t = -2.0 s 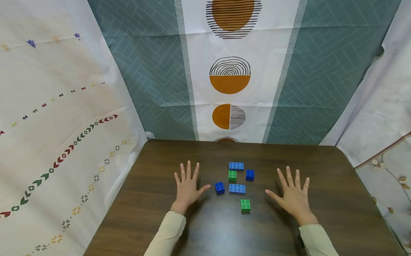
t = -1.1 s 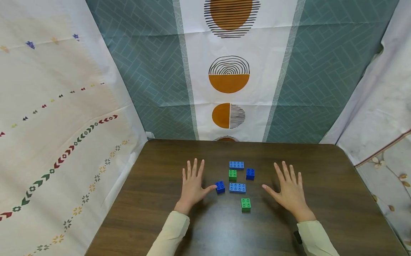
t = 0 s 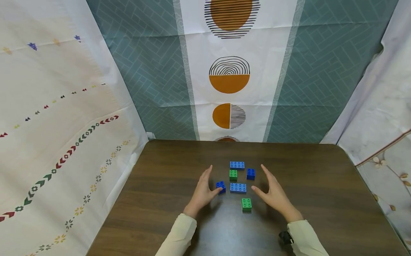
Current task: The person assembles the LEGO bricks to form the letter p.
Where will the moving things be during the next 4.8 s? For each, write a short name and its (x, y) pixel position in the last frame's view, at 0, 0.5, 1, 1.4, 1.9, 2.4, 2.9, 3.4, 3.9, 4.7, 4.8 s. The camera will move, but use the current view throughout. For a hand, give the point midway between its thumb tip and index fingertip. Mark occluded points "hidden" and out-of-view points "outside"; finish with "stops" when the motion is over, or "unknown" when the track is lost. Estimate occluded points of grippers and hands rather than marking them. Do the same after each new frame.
green square LEGO brick: (247, 205) (247, 205) (247, 205) (247, 205) (247, 205) (246, 205) (246, 205) (246, 204) (242, 200) (237, 199) (237, 199)
left hand: (215, 177) (217, 181) (217, 183) (218, 185) stops
right hand: (255, 177) (249, 183) (246, 191) (245, 197) (245, 202) (245, 204) (245, 204) (245, 203) (241, 199) (236, 198) (236, 198)

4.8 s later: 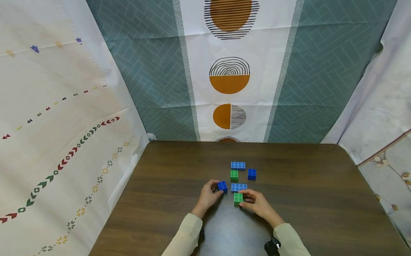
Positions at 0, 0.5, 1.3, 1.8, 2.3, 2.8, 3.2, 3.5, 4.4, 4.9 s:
dark blue square LEGO brick: (222, 186) (223, 185) (231, 187) (236, 192) (237, 193) stops
left hand: (220, 188) (221, 186) (229, 187) (234, 193) (234, 194) stops

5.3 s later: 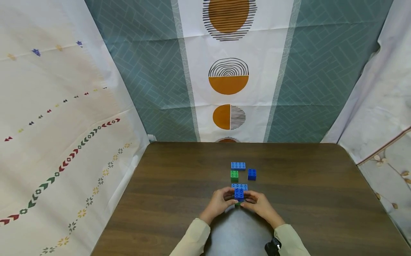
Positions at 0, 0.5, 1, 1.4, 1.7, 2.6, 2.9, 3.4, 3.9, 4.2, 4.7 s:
right hand: (239, 199) (242, 197) (245, 189) (244, 186) (242, 186) (241, 188) (241, 188) (245, 185) (247, 184) (247, 183) (247, 188)

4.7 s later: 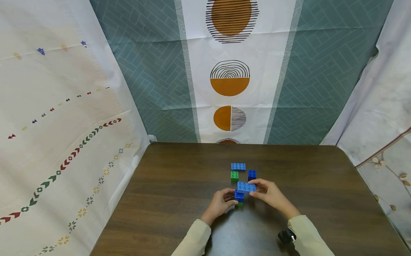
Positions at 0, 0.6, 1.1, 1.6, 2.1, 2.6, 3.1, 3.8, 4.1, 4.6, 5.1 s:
right hand: (248, 188) (245, 191) (242, 192) (242, 192) (239, 193) (238, 192) (238, 192) (238, 192) (240, 191) (246, 178) (242, 173)

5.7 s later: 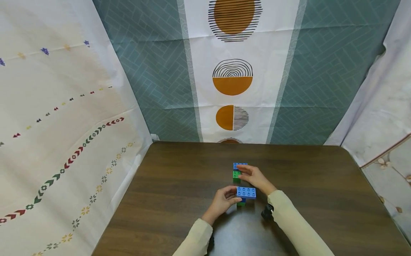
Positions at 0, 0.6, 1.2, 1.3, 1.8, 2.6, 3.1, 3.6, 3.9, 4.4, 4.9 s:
green square LEGO brick: (237, 177) (237, 177) (237, 177) (237, 177) (237, 176) (241, 175) (242, 176) (244, 182) (244, 185) (243, 187) (242, 188)
right hand: (236, 172) (234, 174) (234, 176) (234, 176) (234, 174) (239, 172) (241, 174) (241, 180) (242, 183) (241, 186) (240, 186)

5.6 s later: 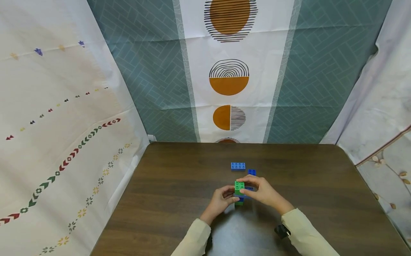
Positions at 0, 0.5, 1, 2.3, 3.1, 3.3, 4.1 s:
right hand: (237, 187) (237, 187) (237, 186) (245, 175) (251, 168) (251, 170) (251, 174)

